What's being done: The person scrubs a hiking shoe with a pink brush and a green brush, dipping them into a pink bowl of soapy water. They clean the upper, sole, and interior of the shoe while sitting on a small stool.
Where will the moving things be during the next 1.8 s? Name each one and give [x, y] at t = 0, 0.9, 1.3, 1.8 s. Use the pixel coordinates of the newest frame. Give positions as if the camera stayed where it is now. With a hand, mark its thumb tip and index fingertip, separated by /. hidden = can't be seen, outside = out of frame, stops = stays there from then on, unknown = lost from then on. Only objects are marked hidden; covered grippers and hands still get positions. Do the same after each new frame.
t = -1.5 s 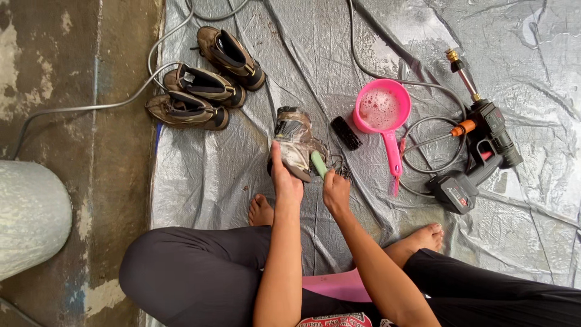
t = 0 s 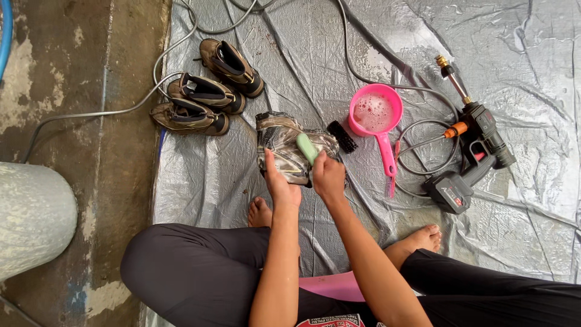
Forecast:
soapy hiking shoe: [292, 150] [298, 148] [304, 148] [304, 149]
green scrub brush: [308, 149] [318, 130] [303, 139] [313, 145]
left hand: [268, 148]/[274, 146] [285, 141]/[297, 142] [281, 145]/[294, 145] [273, 147]/[286, 142]
right hand: [320, 153]/[317, 170] [332, 135]/[325, 154] [319, 142]/[316, 162] [327, 146]/[325, 166]

